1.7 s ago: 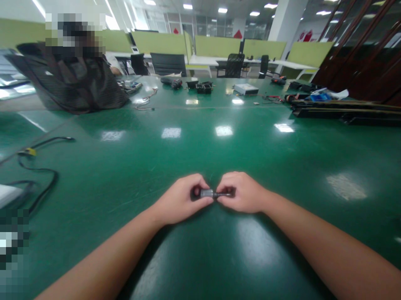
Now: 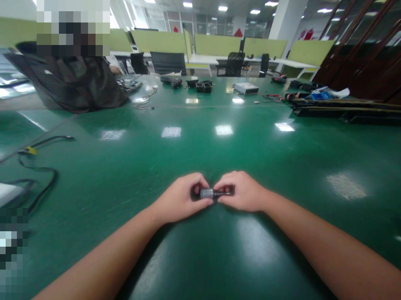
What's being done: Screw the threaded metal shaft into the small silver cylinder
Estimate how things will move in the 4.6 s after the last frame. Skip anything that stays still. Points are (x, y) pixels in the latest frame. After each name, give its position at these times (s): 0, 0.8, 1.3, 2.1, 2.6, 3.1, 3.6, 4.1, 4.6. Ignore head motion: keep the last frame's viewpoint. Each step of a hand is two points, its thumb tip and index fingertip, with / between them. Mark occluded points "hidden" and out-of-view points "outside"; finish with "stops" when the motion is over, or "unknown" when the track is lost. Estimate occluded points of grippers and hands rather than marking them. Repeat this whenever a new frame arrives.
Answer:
left hand: (210, 200)/(206, 194) (211, 199)/(207, 194) (211, 199)/(207, 194) (211, 200)/(207, 194) (211, 198)/(206, 193) (209, 195)/(206, 189) (210, 192)/(208, 188) (210, 196)/(208, 189) (210, 195)/(208, 189)
right hand: (220, 199)/(214, 195) (217, 199)/(216, 196) (219, 199)/(218, 197) (224, 198)/(223, 197) (230, 193)/(229, 193) (228, 191)/(227, 190) (218, 195)/(214, 192) stops

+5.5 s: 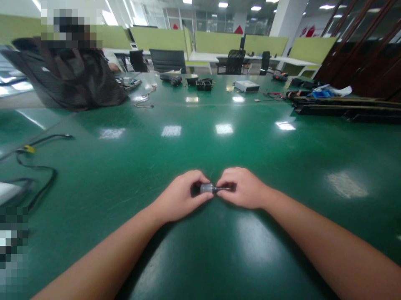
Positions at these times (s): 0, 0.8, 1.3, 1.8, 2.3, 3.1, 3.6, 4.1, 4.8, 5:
right hand: (219, 193)/(218, 192) (231, 192)/(230, 191) (225, 192)/(225, 190) (219, 194)/(215, 190) (218, 193)/(217, 192) (222, 193)/(218, 192) (220, 194)/(219, 191) (224, 191)/(224, 190) (229, 188)/(229, 186) (222, 191)/(222, 188)

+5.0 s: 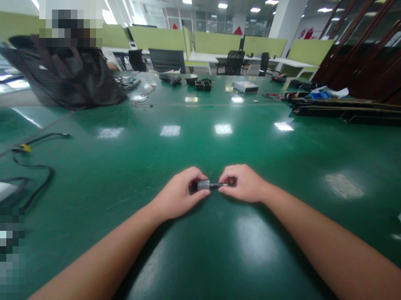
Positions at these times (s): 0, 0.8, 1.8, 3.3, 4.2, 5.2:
right hand: (220, 190)/(220, 188) (215, 192)/(212, 189) (216, 192)/(215, 189) (229, 188)/(229, 188) (214, 192)/(209, 190) (215, 192)/(214, 189)

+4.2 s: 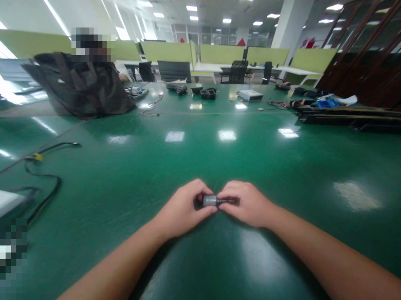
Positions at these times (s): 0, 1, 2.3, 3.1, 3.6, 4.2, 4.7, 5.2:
right hand: (220, 207)/(216, 204) (222, 206)/(221, 204) (225, 209)/(220, 202) (222, 206)/(219, 204) (224, 207)/(221, 205) (224, 207)/(223, 205) (240, 202)/(239, 202) (224, 210)/(221, 203)

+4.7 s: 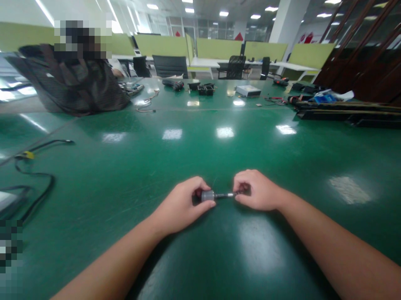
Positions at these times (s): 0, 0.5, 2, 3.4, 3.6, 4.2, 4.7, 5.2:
right hand: (238, 198)/(238, 197) (223, 206)/(219, 199) (223, 201)/(220, 200) (221, 204)/(213, 189) (225, 203)/(214, 190) (219, 201)/(216, 198) (221, 201)/(220, 199) (225, 201)/(223, 200)

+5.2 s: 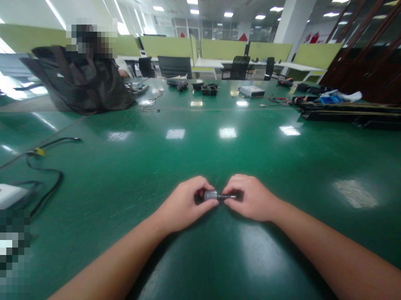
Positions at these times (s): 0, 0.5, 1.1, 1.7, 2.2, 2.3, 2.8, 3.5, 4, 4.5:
right hand: (228, 201)/(225, 200) (245, 197)/(242, 196) (226, 204)/(221, 198) (223, 203)/(219, 200) (224, 202)/(221, 200) (225, 202)/(222, 200) (226, 202)/(223, 200) (237, 200)/(235, 200) (244, 196)/(241, 197) (222, 204)/(220, 199)

